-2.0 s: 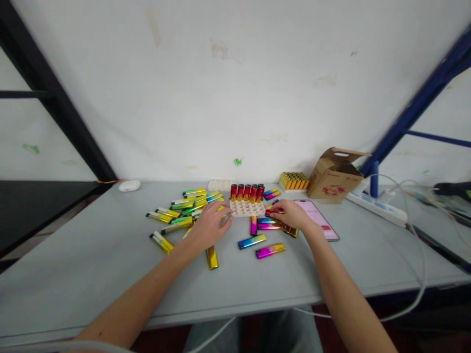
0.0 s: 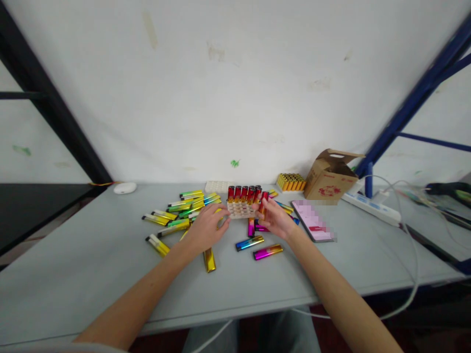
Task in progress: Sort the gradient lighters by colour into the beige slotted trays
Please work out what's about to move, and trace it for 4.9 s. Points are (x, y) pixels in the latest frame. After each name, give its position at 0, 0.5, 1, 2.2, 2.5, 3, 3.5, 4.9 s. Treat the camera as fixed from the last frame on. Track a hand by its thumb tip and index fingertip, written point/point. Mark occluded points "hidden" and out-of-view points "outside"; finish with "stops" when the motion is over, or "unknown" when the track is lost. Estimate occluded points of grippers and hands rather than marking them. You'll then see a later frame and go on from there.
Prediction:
red-gold gradient lighter: (263, 203) (267, 206) (267, 207) (264, 210) (263, 211) (260, 210) (256, 209) (251, 202)
right hand: (261, 200)/(261, 202) (268, 192)/(268, 211) (266, 196)/(269, 214) (260, 198)/(262, 213) (261, 198)/(262, 214) (262, 195)/(256, 213) (255, 206)/(252, 207) (252, 201)/(253, 194)

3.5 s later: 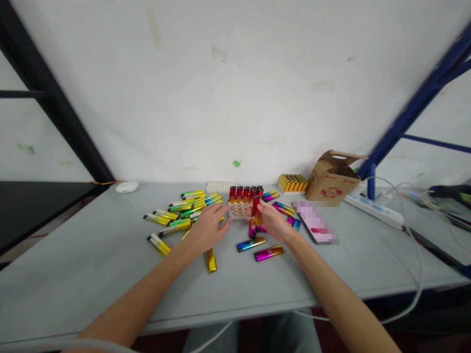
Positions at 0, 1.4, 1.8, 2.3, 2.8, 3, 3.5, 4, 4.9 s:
red-gold gradient lighter: (257, 210) (252, 203) (252, 203) (250, 202) stops
left hand: (230, 219)/(234, 210) (230, 219)/(234, 211) (231, 220)/(234, 213) (231, 220)/(235, 214) (231, 220)/(235, 215) (230, 221)/(234, 215) (235, 233)/(236, 216) (232, 228)/(235, 216) (232, 227)/(235, 218)
right hand: (256, 207)/(253, 208) (253, 202)/(254, 194) (251, 202)/(251, 198) (251, 203)/(250, 198) (252, 205)/(249, 190) (251, 207)/(250, 188) (275, 195)/(275, 186) (276, 204)/(267, 201) (266, 208)/(266, 209)

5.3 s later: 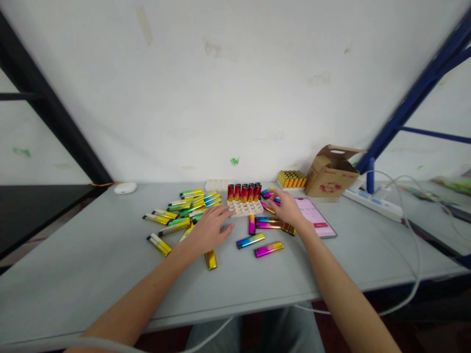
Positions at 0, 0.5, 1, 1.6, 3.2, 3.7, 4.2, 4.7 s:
beige slotted tray of red lighters: (245, 206) (245, 206) (245, 206) (246, 206) (247, 207) (264, 194) (263, 195) (254, 206)
left hand: (231, 224)/(234, 215) (231, 225)/(234, 214) (230, 222)/(232, 213) (234, 224)/(233, 215) (231, 230)/(232, 214) (229, 227)/(231, 215) (235, 230)/(234, 212) (237, 227)/(244, 214)
right hand: (270, 200)/(268, 195) (280, 191)/(275, 190) (281, 186)/(273, 185) (256, 213)/(257, 200) (250, 218)/(255, 200) (264, 204)/(272, 191) (264, 205)/(271, 191) (257, 217)/(260, 196)

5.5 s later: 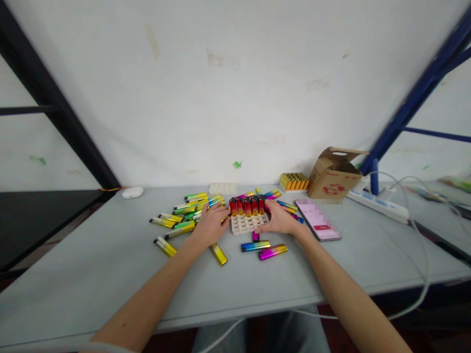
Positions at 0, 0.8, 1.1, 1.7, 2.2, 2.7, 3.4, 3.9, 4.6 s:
red-gold gradient lighter: hidden hidden hidden (228, 205) (219, 197) (249, 206) (257, 206) (271, 206) (276, 204)
left hand: (229, 218)/(233, 216) (230, 219)/(235, 212) (230, 219)/(235, 215) (224, 209)/(227, 203) (219, 202)/(217, 197) (236, 214)/(239, 218) (247, 230)/(255, 229) (242, 226)/(248, 227) (240, 226)/(246, 227)
right hand: (255, 233)/(260, 210) (258, 226)/(261, 202) (257, 225)/(260, 201) (260, 224)/(263, 199) (265, 207)/(271, 197) (257, 206)/(259, 220) (260, 197)/(251, 200) (277, 186)/(274, 214) (276, 190)/(279, 208)

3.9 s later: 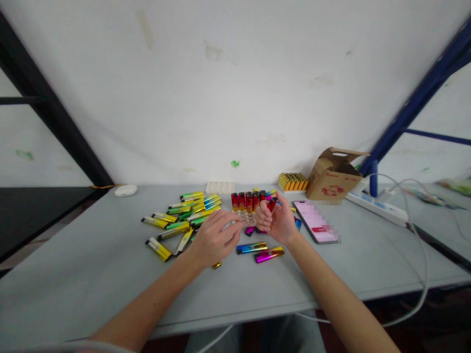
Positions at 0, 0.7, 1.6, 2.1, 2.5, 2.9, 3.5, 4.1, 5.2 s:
red-gold gradient lighter: (269, 208) (275, 206) (268, 209) (269, 209) (267, 210) (263, 208) (257, 208) (247, 207) (244, 206)
left hand: (239, 228)/(245, 229) (237, 228)/(243, 229) (237, 227)/(243, 228) (236, 227)/(241, 227) (236, 225)/(239, 226) (234, 225)/(237, 226) (228, 221)/(230, 219) (230, 222)/(232, 220) (231, 222)/(234, 221)
right hand: (276, 187)/(272, 216) (275, 191)/(277, 210) (268, 195)/(269, 215) (268, 195)/(270, 211) (263, 199)/(266, 216) (268, 194)/(259, 208) (254, 206)/(251, 201) (247, 205)/(246, 198) (244, 201)/(240, 198)

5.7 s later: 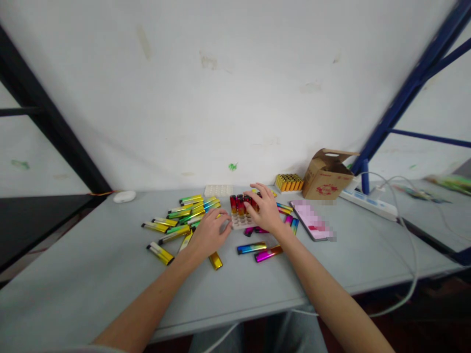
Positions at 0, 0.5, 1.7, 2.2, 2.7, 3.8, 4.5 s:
left hand: (229, 223)/(232, 222) (231, 224)/(233, 223) (229, 224)/(232, 222) (230, 225)/(233, 223) (229, 224)/(232, 223) (220, 217)/(224, 217) (209, 214)/(219, 213)
right hand: (248, 203)/(244, 195) (306, 204)/(300, 197) (313, 203)/(304, 203) (301, 205)/(293, 204) (284, 212)/(276, 213) (284, 211)/(276, 211) (279, 213)/(273, 216)

